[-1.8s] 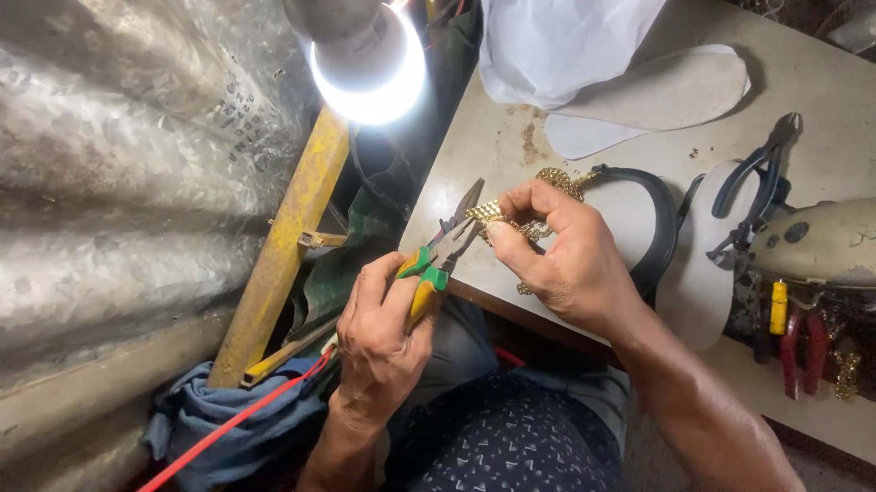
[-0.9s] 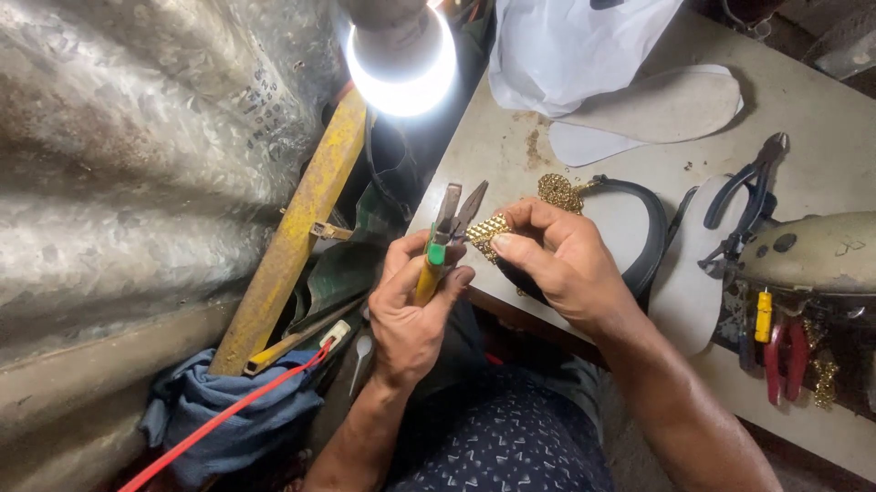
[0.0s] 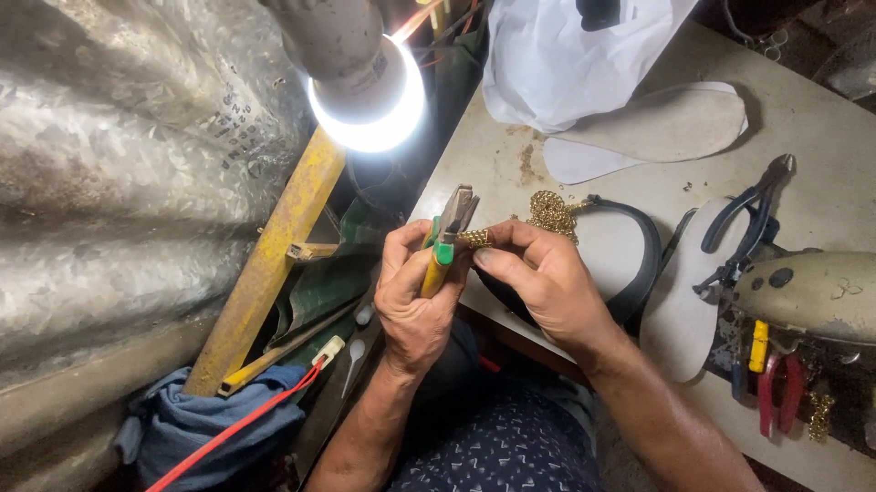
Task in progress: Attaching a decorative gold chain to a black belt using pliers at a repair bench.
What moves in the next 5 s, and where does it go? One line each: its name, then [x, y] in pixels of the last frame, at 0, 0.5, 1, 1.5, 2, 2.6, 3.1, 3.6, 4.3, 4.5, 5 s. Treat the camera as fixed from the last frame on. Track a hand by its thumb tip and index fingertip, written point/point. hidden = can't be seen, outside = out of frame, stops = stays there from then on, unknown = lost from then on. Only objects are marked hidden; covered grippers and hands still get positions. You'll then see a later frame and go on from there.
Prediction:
green and yellow pliers: [442, 254] [437, 240] [452, 229] [459, 228] [438, 252] [441, 302] [437, 304] [435, 313] [437, 332] stops
black leather belt: [641, 284] [644, 283] [648, 282] [651, 279] [649, 270] [599, 347] [594, 346] [595, 350] [650, 288] stops
gold link chain: [474, 239] [480, 243] [493, 254] [505, 260] [515, 261] [522, 274] [511, 281] [500, 286] [500, 292] [504, 297] [518, 285]
left hand: [468, 259]/[459, 244] [470, 253]/[465, 245] [482, 255]/[480, 246] [488, 259]/[491, 250] [466, 277]/[466, 262] [445, 331]/[434, 305] [440, 329]/[427, 306] [445, 339]/[428, 324] [447, 353]/[423, 355] [451, 360]/[431, 357] [455, 359]/[437, 360]
right hand: [473, 252]/[468, 247] [480, 255]/[471, 250] [495, 263]/[488, 243] [506, 269]/[502, 252] [522, 263]/[523, 249] [523, 283]/[527, 274] [513, 289]/[515, 277] [508, 286]/[511, 272] [506, 292]/[505, 276] [509, 300]/[509, 285] [517, 296]/[514, 286]

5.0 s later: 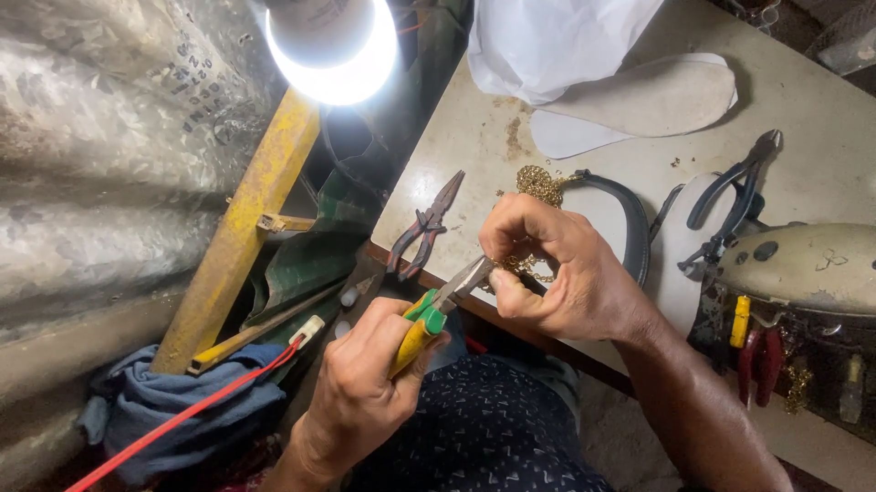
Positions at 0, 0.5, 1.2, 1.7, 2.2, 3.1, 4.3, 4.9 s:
green and yellow pliers: [427, 313] [418, 261] [434, 286] [473, 275] [498, 301] [430, 282] [414, 269] [418, 272]
rusty pliers with black and red handles: [428, 223] [418, 223] [435, 250] [568, 424] [616, 447] [559, 314] [555, 287] [525, 304]
black leather belt: [637, 267] [622, 296] [627, 339] [622, 345] [651, 358] [664, 299] [565, 328] [615, 303]
gold link chain: [504, 262] [482, 210] [494, 230] [527, 222] [558, 249] [493, 223] [488, 216] [487, 218]
left hand: [439, 339]/[421, 340] [428, 287]/[418, 284] [447, 316]/[424, 329] [488, 301]/[475, 303] [516, 327]/[495, 324] [445, 307]/[430, 310] [427, 286]/[399, 291] [432, 286]/[407, 288]
right hand: [502, 274]/[499, 263] [422, 277]/[446, 266] [449, 259]/[464, 265] [587, 441]/[584, 430] [629, 470]/[618, 439] [570, 356]/[563, 302] [581, 312]/[557, 273] [532, 335]/[514, 295]

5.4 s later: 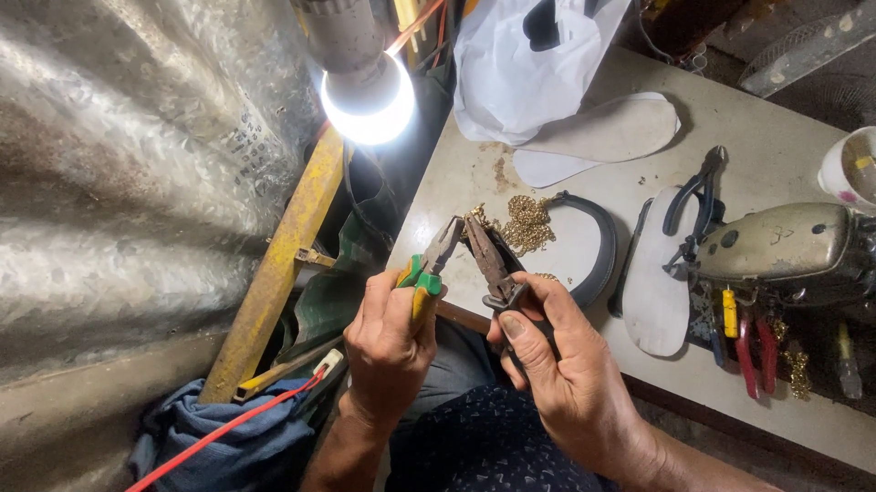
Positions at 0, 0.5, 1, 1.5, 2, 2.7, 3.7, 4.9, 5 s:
green and yellow pliers: [422, 279] [423, 295] [444, 301] [456, 301] [459, 308] [447, 286] [439, 320] [432, 326] [431, 324]
rusty pliers with black and red handles: [505, 292] [549, 332] [543, 338] [524, 341] [497, 347] [557, 319] [575, 381] [599, 373] [600, 369]
black leather belt: [591, 287] [590, 289] [594, 301] [590, 316] [585, 309] [599, 292] [597, 295] [588, 289] [586, 287]
gold link chain: [475, 217] [483, 250] [506, 250] [515, 247] [476, 254] [534, 231] [517, 304] stops
left hand: [434, 291]/[417, 300] [427, 302]/[402, 312] [452, 315]/[429, 315] [464, 318]/[447, 314] [461, 322]/[451, 328] [455, 302]/[442, 291] [432, 321]/[414, 324] [418, 307]/[409, 321] [411, 315]/[403, 328]
right hand: [511, 321]/[498, 290] [586, 344]/[538, 304] [548, 362]/[535, 388] [523, 368]/[501, 329] [499, 365]/[488, 363] [562, 343]/[542, 353] [588, 410]/[564, 361] [661, 402]/[593, 337] [663, 390]/[595, 333]

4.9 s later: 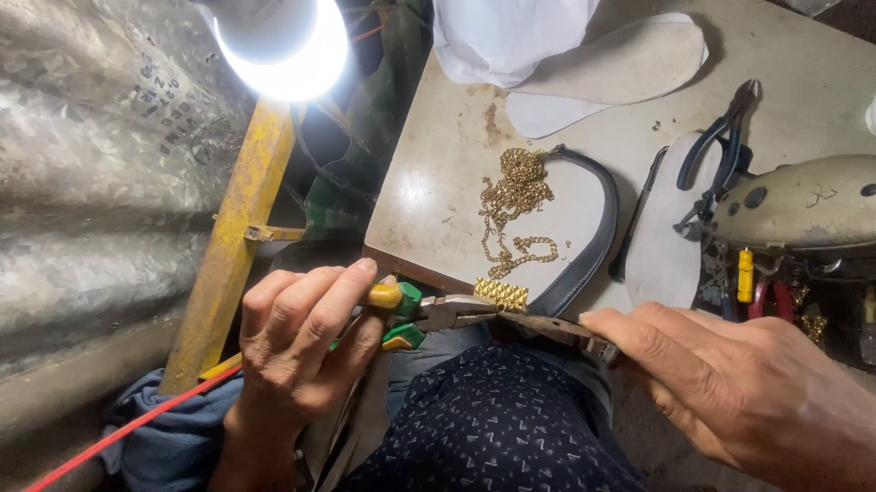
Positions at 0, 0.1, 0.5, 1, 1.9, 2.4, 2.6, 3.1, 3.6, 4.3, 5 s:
green and yellow pliers: [402, 316] [401, 314] [395, 313] [416, 315] [366, 314] [367, 291] [389, 244] [420, 199] [419, 182] stops
rusty pliers with black and red handles: [597, 346] [597, 341] [592, 328] [585, 326] [558, 199] [546, 188] stops
black leather belt: [584, 267] [582, 265] [575, 257] [577, 264] [545, 312] [584, 294] [608, 276] [619, 223] [606, 212] [589, 199] [590, 201]
gold link chain: [501, 292] [499, 290] [490, 287] [504, 290] [404, 253] [408, 245] [453, 217] [450, 224] [439, 216] [437, 208] [437, 216]
left hand: [384, 296]/[376, 310] [376, 306]/[370, 318] [381, 285]/[377, 294] [408, 284]/[386, 313] [389, 323]/[385, 329] [390, 310]/[387, 297] [404, 272]/[391, 248] [412, 235]/[424, 213] [412, 216]/[424, 234] [410, 198]/[422, 225] [422, 216]/[414, 180]
right hand: [661, 383]/[590, 315] [664, 372]/[592, 311] [665, 329]/[585, 294] [659, 317]/[587, 300] [558, 218]/[565, 182] [415, 246]/[415, 239] [470, 214]/[462, 209] [478, 221]/[461, 212] [466, 224]/[449, 209] [456, 218]/[441, 221] [456, 223]/[436, 223]

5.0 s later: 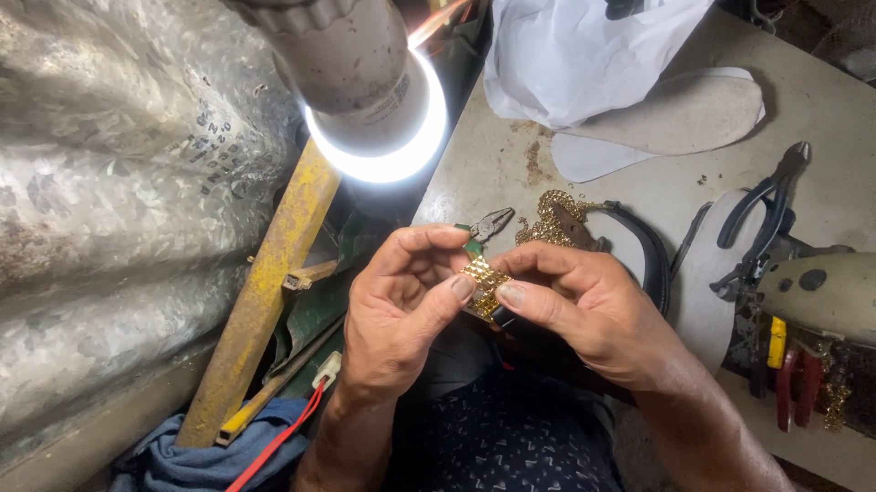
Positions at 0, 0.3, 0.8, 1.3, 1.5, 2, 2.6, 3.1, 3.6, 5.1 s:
black leather belt: [656, 290] [655, 292] [653, 298] [657, 300] [656, 302] [656, 305] [654, 310] [652, 314] [652, 315] [651, 329]
gold link chain: [483, 280] [482, 278] [494, 287] [503, 294] [504, 296] [506, 293] [506, 295] [494, 286] [499, 290] [494, 312]
left hand: [469, 280]/[462, 240] [465, 278]/[454, 245] [475, 287]/[469, 269] [483, 298]/[481, 280] [482, 293]/[478, 281] [481, 295]/[483, 282] [480, 294]/[482, 284] [474, 291]/[471, 264] [479, 297]/[481, 285] [474, 312]/[490, 293]
right hand: [504, 290]/[479, 284] [503, 291]/[494, 283] [513, 298]/[493, 289] [507, 307]/[496, 299] [507, 309]/[496, 301] [510, 306]/[507, 290] [508, 310]/[502, 287] [501, 300]/[488, 283] [503, 298]/[487, 285] [499, 324]/[500, 324]

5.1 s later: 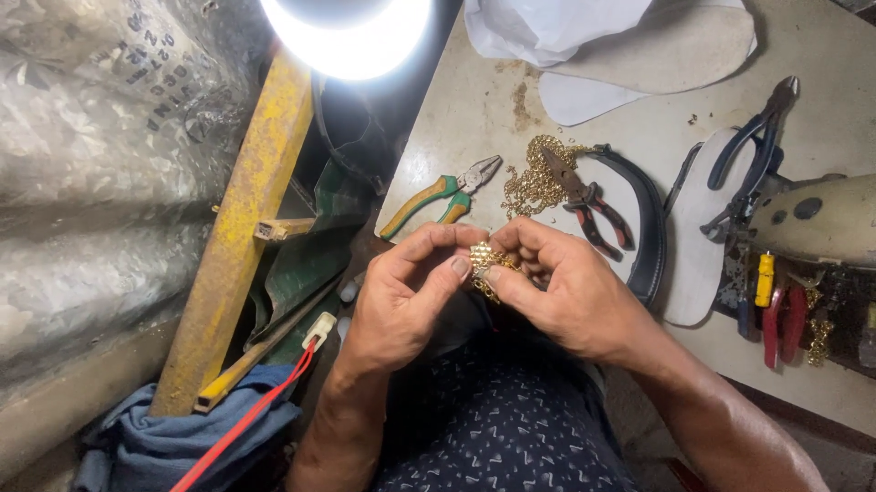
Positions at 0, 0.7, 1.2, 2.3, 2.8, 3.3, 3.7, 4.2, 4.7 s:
black leather belt: [649, 265] [644, 262] [650, 262] [642, 257] [641, 255] [635, 249] [632, 254] stops
left hand: [465, 261]/[481, 242] [456, 256]/[441, 242] [466, 255]/[460, 238] [472, 264]/[472, 252] [473, 271]/[475, 258] [467, 270]/[456, 252] [472, 271]/[467, 245] [470, 269]/[469, 261] [467, 268]/[472, 276]
right hand: [491, 274]/[492, 274] [481, 279]/[479, 254] [497, 273]/[489, 259] [496, 268]/[487, 260] [499, 269]/[492, 261] [493, 273]/[488, 266] [490, 270]/[485, 259] [489, 280]/[491, 269] [490, 283]/[491, 274]

